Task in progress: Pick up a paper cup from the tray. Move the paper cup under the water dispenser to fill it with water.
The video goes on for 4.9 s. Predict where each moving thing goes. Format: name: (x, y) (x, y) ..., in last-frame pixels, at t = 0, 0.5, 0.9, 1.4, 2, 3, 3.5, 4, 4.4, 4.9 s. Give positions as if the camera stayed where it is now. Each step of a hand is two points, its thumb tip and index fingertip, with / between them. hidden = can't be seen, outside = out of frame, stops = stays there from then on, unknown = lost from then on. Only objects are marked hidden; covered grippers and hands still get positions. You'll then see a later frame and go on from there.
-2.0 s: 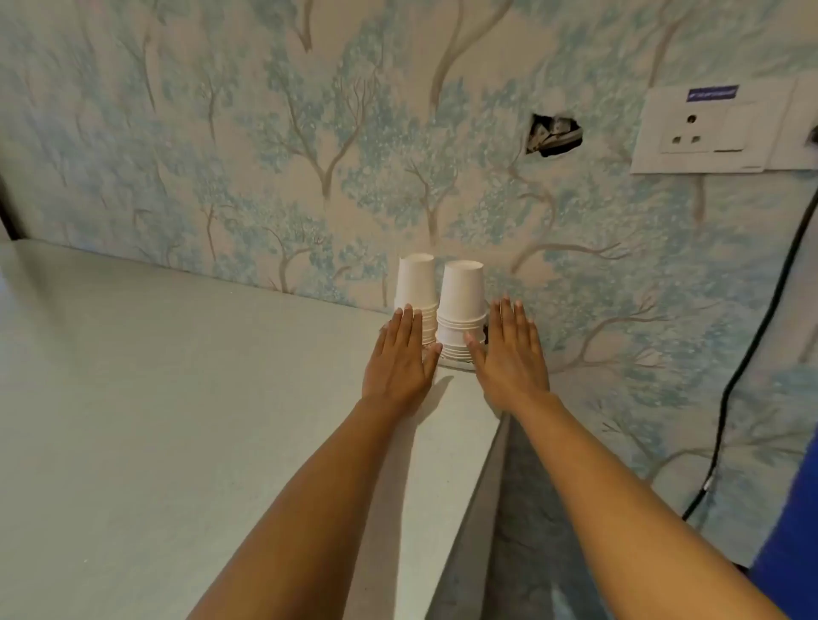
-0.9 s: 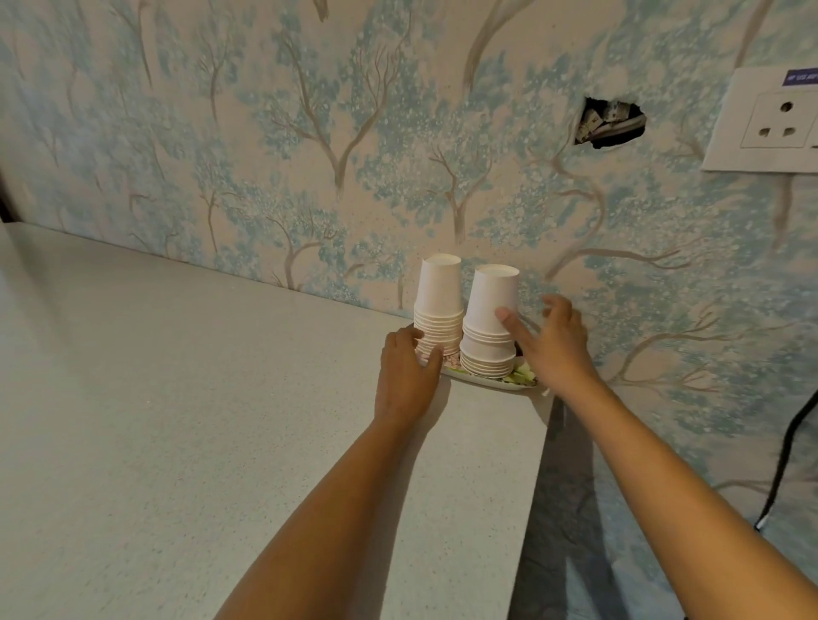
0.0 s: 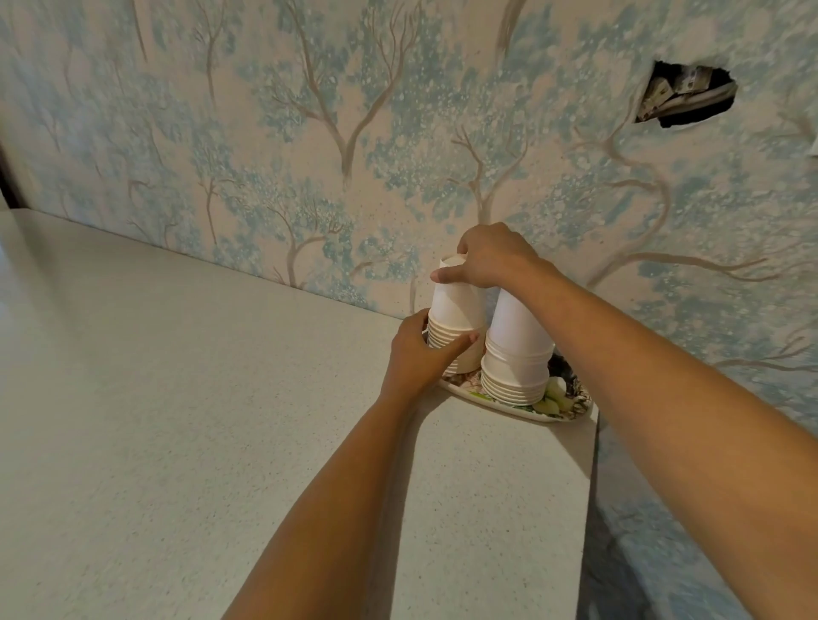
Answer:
white paper cup: (458, 295) (485, 209) (547, 189) (532, 259) (606, 438) hidden hidden hidden hidden outside
left hand: (474, 334)/(443, 308) (473, 334)/(448, 307) (473, 332)/(435, 300) (503, 274)/(512, 267) (710, 501)/(587, 373) unknown
right hand: (428, 272)/(462, 252) (489, 172)/(517, 171) (571, 190)/(565, 209) (535, 289)/(573, 270) (563, 518)/(631, 391) unknown

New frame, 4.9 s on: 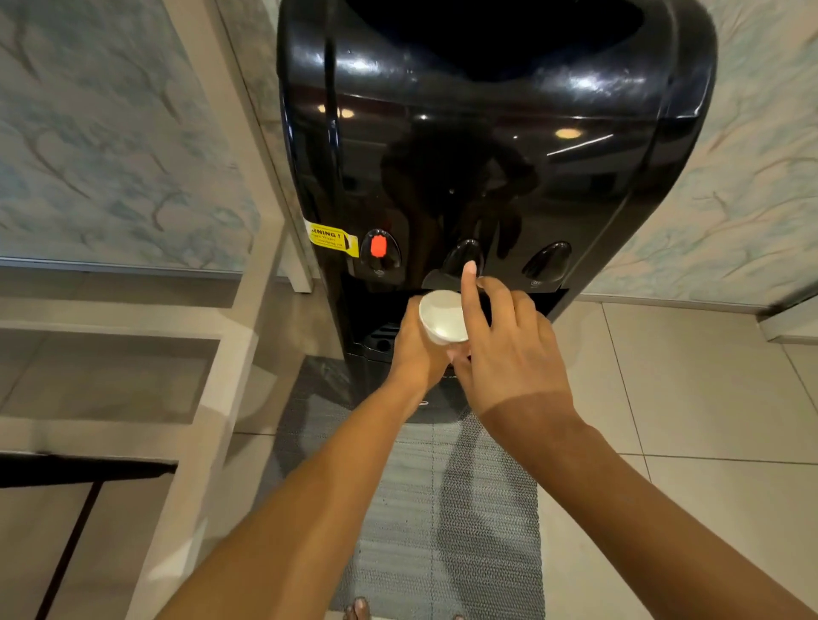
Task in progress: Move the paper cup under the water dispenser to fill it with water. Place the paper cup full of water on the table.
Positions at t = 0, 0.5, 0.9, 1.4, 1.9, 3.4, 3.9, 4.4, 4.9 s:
white paper cup: (445, 318) (444, 308) (449, 309) (447, 309) (443, 310) (441, 310) (448, 317) (410, 353) (283, 316)
left hand: (457, 341)/(443, 297) (471, 320)/(447, 299) (479, 314)/(457, 295) (480, 311)/(459, 298) (476, 322)/(448, 294) (477, 322)/(444, 294) (476, 345)/(445, 301) (436, 382)/(402, 327) (319, 350)/(273, 285)
right hand: (459, 356)/(482, 275) (470, 331)/(483, 256) (476, 329)/(480, 255) (471, 331)/(481, 255) (467, 333)/(482, 257) (475, 340)/(483, 260) (474, 345)/(489, 281) (404, 401)/(421, 340) (265, 366)/(287, 281)

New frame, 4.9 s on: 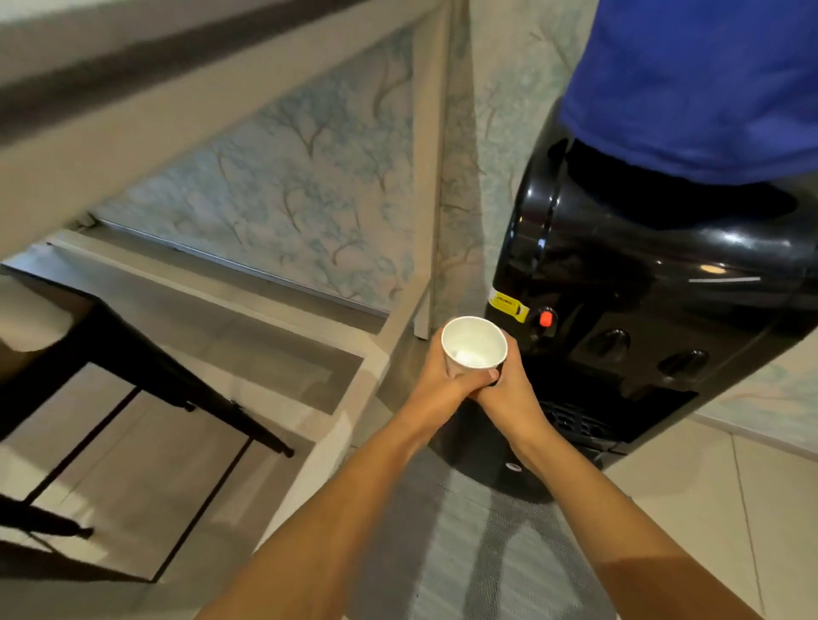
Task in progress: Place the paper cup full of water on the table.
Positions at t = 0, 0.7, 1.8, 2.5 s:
white paper cup: (473, 349) (406, 18) outside outside
left hand: (494, 378)/(471, 327) outside outside outside
right hand: (453, 378)/(479, 327) (376, 62)/outside outside outside

